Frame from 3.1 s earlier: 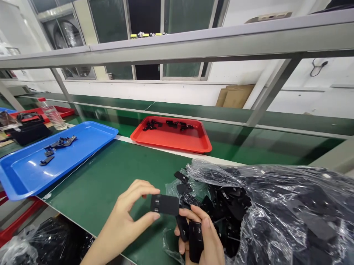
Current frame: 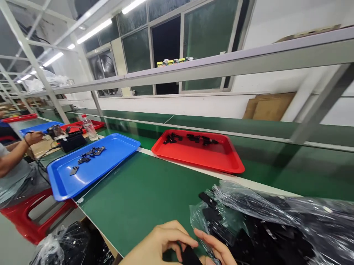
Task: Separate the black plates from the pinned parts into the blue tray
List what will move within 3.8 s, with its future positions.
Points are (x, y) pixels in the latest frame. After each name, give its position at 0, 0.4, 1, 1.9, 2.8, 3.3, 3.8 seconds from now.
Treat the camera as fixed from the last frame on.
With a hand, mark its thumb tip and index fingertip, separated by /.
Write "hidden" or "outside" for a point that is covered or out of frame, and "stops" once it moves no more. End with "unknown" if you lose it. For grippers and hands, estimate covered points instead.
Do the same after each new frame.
black plate with pins: (190, 256) (192, 250) (196, 264) (201, 264) (184, 230) (101, 167) hidden
left hand: outside/(201, 248) (186, 259)/(184, 237) (201, 262)/outside outside/(193, 242) (173, 231)/(175, 217) (114, 163)/(110, 159) outside

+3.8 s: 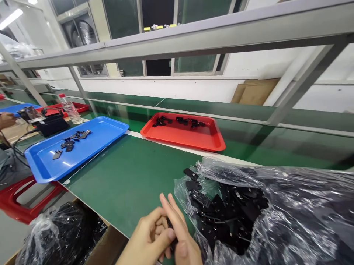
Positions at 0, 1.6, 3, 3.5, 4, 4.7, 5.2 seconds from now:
black plate with pins: (171, 232) (166, 217) hidden hidden hidden hidden hidden
clear plastic bag of black parts: (268, 217) (268, 217) (268, 217) outside outside outside outside
left hand: (179, 230)/(181, 225) (157, 220)/(163, 198) (190, 205)/(199, 193) (247, 247)/(240, 204) outside outside/(295, 249) outside
right hand: (181, 242)/(165, 199) (186, 231)/(179, 208) unknown

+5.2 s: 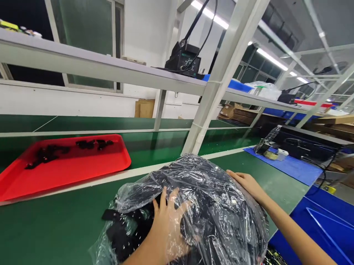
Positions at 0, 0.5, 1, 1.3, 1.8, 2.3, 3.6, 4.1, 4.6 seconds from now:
clear plastic bag of black parts: (191, 213) (193, 239) (187, 225) stops
handful of black plates: hidden hidden (122, 234) (98, 231) outside outside outside hidden hidden
left hand: (198, 244)/(190, 204) (155, 258)/(166, 220) (127, 256)/(135, 219) (109, 241)/(107, 224) (26, 260)/(43, 253) outside outside unknown
right hand: (226, 170)/(232, 180) (206, 222)/(200, 219) (152, 246)/(134, 205) (141, 246)/(123, 212) outside outside outside unknown

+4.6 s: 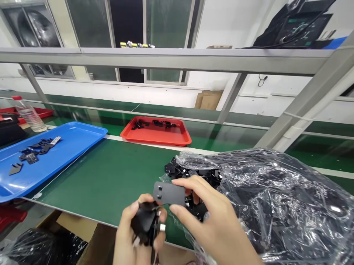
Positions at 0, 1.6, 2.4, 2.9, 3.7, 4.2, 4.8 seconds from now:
handful of black plates: (146, 223) (136, 208) (144, 207) (143, 208) (133, 210) (129, 205) (131, 204)
black plate with pins: (169, 194) (174, 212) (167, 219) (173, 203) (166, 207) (163, 201) (163, 199)
left hand: (141, 199)/(148, 199) (123, 190)/(135, 172) (135, 191)/(145, 178) (155, 193)/(154, 201) (151, 199)/(147, 211) (144, 192)/(142, 204) (146, 190)/(143, 200)
right hand: (176, 198)/(171, 187) (181, 213)/(172, 206) (163, 207)/(156, 201) (170, 177)/(171, 185) (162, 184)/(153, 184) (167, 187)/(156, 178) (166, 191)/(159, 176)

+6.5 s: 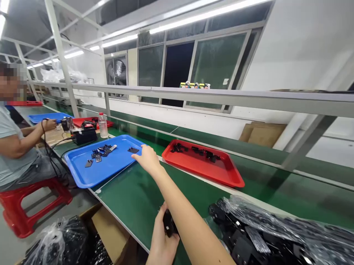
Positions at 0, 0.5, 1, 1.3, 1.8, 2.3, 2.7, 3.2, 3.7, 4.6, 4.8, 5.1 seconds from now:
handful of black plates: (169, 222) (179, 226) (185, 240) (190, 252) outside outside outside outside outside (158, 224) (146, 217) (153, 219)
black plate with pins: (133, 150) (120, 142) stops
black plate with pins: hidden (136, 218) (156, 214) (217, 228) (238, 255) (241, 259) (236, 260) (235, 262) (233, 255) (169, 198) (124, 156) hidden
left hand: (168, 203)/(170, 206) (175, 205)/(178, 211) (175, 207)/(176, 215) (191, 218)/(193, 238) (218, 241)/(211, 259) (223, 252)/(222, 264) (222, 250)/outside (224, 256)/outside (218, 243)/outside (157, 209)/(160, 207) (148, 207)/(146, 209) (152, 209)/(151, 208)
right hand: (132, 155)/(137, 150) (174, 193)/(169, 190) (154, 210)/(157, 220) (224, 228)/(226, 223) (246, 261)/(236, 236) outside/(244, 243) (237, 264)/(235, 249) (229, 241)/(224, 257) (250, 247)/(229, 239) (173, 188)/(168, 194) (128, 151)/(129, 154) (141, 176)/(139, 173)

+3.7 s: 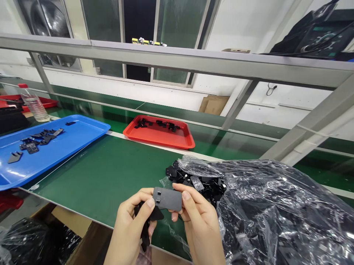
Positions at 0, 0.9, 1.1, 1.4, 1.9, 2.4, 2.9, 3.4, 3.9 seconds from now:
handful of black plates: (147, 220) (114, 193) (101, 191) (108, 191) (130, 194) (129, 201) (132, 203) (128, 204) (134, 201)
black plate with pins: (168, 199) (117, 167) (59, 133) hidden hidden hidden hidden hidden hidden
left hand: (157, 194)/(156, 211) (114, 180)/(114, 178) (104, 182)/(99, 184) (108, 182)/(104, 181) (124, 183)/(131, 169) (119, 185)/(137, 164) (122, 185)/(140, 165) (117, 186)/(137, 165) (125, 185)/(145, 169)
right hand: (182, 188)/(170, 187) (123, 157)/(120, 164) (65, 127)/(69, 130) (83, 152)/(81, 150) (156, 201)/(156, 197) (167, 206)/(159, 206) (165, 214)/(163, 203) unknown

